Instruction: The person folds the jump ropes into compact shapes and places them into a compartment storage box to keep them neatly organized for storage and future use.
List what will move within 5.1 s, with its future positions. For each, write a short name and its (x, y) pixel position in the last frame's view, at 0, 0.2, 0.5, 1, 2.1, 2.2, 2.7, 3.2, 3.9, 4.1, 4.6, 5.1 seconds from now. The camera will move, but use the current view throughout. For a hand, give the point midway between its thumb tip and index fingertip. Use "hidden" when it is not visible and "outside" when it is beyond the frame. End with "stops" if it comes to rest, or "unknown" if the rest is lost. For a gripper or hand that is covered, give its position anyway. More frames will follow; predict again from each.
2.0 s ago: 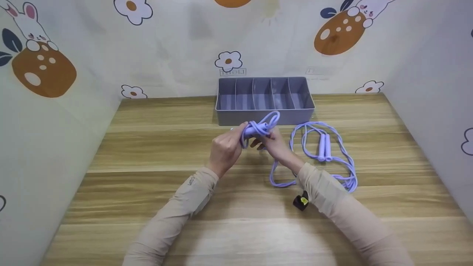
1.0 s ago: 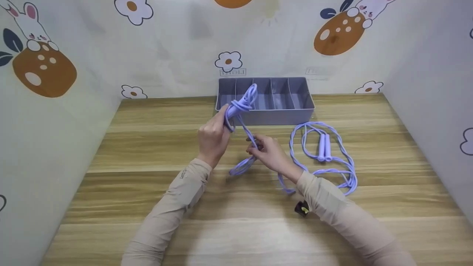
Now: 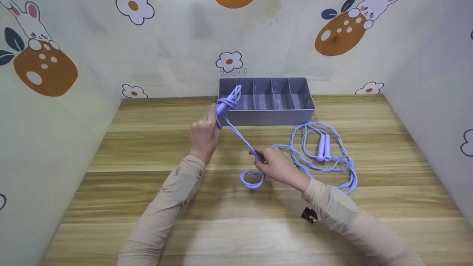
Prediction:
light purple jump rope: (225, 106) (226, 108) (233, 113) (249, 131) (266, 158) (266, 160) (268, 172) (270, 162) (260, 132) (259, 128) (246, 119) (234, 110)
left hand: (211, 115) (212, 117) (217, 121) (230, 133) (247, 152) (248, 154) (252, 163) (254, 155) (243, 131) (241, 128) (231, 124) (221, 120)
right hand: (249, 159) (251, 156) (251, 151) (256, 147) (265, 136) (266, 136) (268, 141) (264, 135) (257, 137) (252, 140) (249, 144) (250, 147)

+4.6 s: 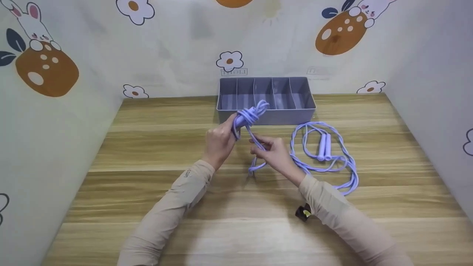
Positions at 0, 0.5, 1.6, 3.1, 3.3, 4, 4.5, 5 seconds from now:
light purple jump rope: (246, 118) (235, 110) (243, 121) (267, 155) (268, 156) (268, 146) (259, 132) (254, 124)
left hand: (232, 124) (221, 120) (226, 126) (254, 150) (256, 152) (253, 143) (243, 134) (237, 129)
right hand: (249, 144) (251, 147) (246, 147) (260, 132) (260, 131) (254, 133) (256, 139) (250, 139)

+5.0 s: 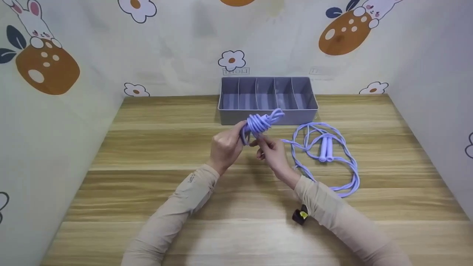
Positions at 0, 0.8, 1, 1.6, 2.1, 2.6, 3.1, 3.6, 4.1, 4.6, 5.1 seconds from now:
light purple jump rope: (256, 124) (242, 112) (238, 109) (225, 106) (230, 113) (247, 131) (258, 145) (267, 154) (271, 162) (266, 148) (260, 140)
left hand: (239, 129) (228, 120) (223, 119) (211, 116) (215, 121) (232, 133) (243, 146) (254, 154) (258, 160) (251, 148) (243, 141)
right hand: (252, 140) (256, 150) (254, 154) (254, 163) (256, 164) (257, 151) (259, 137) (262, 126) (259, 132) (254, 143) (256, 144)

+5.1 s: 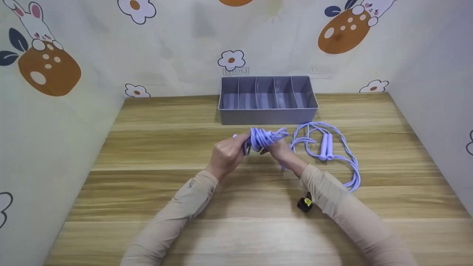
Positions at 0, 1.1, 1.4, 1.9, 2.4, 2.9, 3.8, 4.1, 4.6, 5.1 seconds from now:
light purple jump rope: (260, 139) (238, 119) (238, 120) (244, 125) (249, 134) (256, 147) (268, 157) (269, 157) (268, 154) (267, 153)
left hand: (243, 141) (223, 126) (223, 127) (229, 131) (236, 138) (246, 148) (256, 157) (255, 156) (253, 154) (252, 153)
right hand: (256, 143) (254, 158) (257, 163) (254, 162) (256, 155) (263, 142) (265, 137) (264, 139) (260, 140) (258, 143)

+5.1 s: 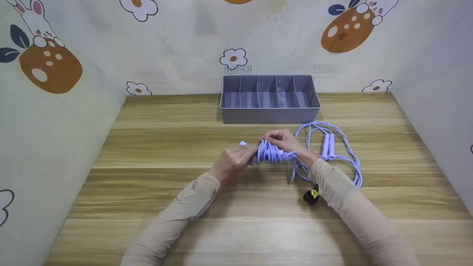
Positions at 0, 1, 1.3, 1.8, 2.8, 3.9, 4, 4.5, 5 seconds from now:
light purple jump rope: (269, 152) (264, 143) (260, 141) (256, 137) (261, 144) (263, 151) stops
left hand: (253, 152) (248, 144) (245, 143) (243, 141) (247, 145) (251, 151) (252, 150) (250, 153) (249, 153)

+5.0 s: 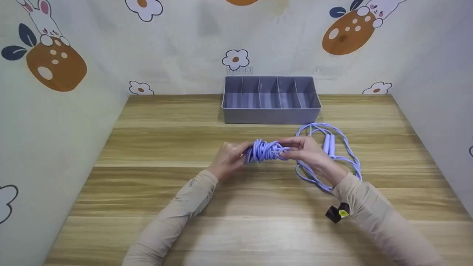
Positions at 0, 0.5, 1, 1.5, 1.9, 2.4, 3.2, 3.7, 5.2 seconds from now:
light purple jump rope: (264, 151) (263, 150) (263, 149) (261, 152) (259, 151) (259, 152) (259, 152) (259, 148) (259, 136)
right hand: (277, 151) (278, 149) (280, 148) (275, 146) (273, 147) (273, 143) (276, 151) (277, 142) (262, 136)

